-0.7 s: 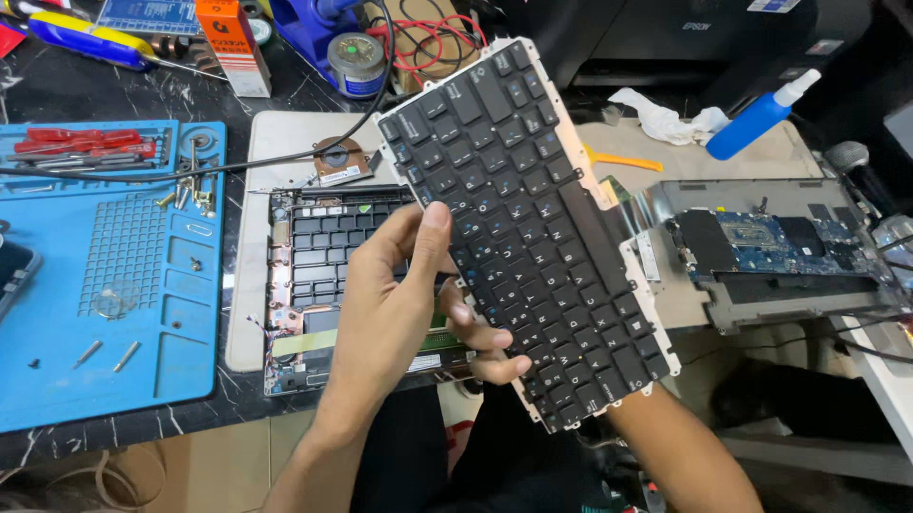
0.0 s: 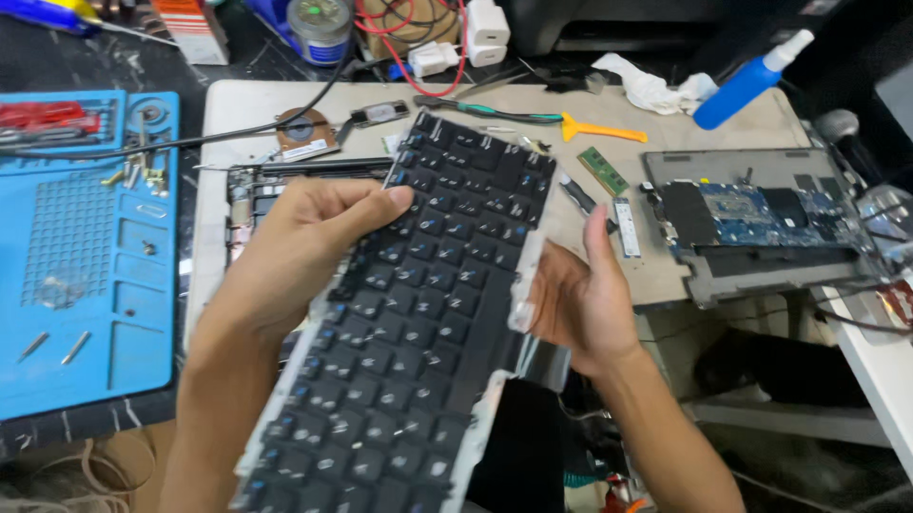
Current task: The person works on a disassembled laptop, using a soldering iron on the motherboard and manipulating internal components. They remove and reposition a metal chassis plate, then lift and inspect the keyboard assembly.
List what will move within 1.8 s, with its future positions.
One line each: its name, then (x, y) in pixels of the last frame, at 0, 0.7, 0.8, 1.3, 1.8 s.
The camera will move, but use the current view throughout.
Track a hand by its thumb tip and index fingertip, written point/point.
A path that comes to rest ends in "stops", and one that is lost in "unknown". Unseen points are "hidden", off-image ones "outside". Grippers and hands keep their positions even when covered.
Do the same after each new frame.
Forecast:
black laptop keyboard: (407, 328) (439, 269) (384, 234) (257, 220) (230, 239)
green and black screwdriver: (488, 111) (488, 111) (488, 111) (473, 109) (550, 85)
left hand: (408, 191)/(351, 242) (403, 251)/(420, 217) (343, 235)/(356, 195) (196, 237)/(172, 187) (182, 250)/(170, 195)
right hand: (585, 212)/(481, 226) (557, 177)/(536, 204) (547, 143)/(533, 153) (496, 114)/(493, 113) (554, 106)/(557, 112)

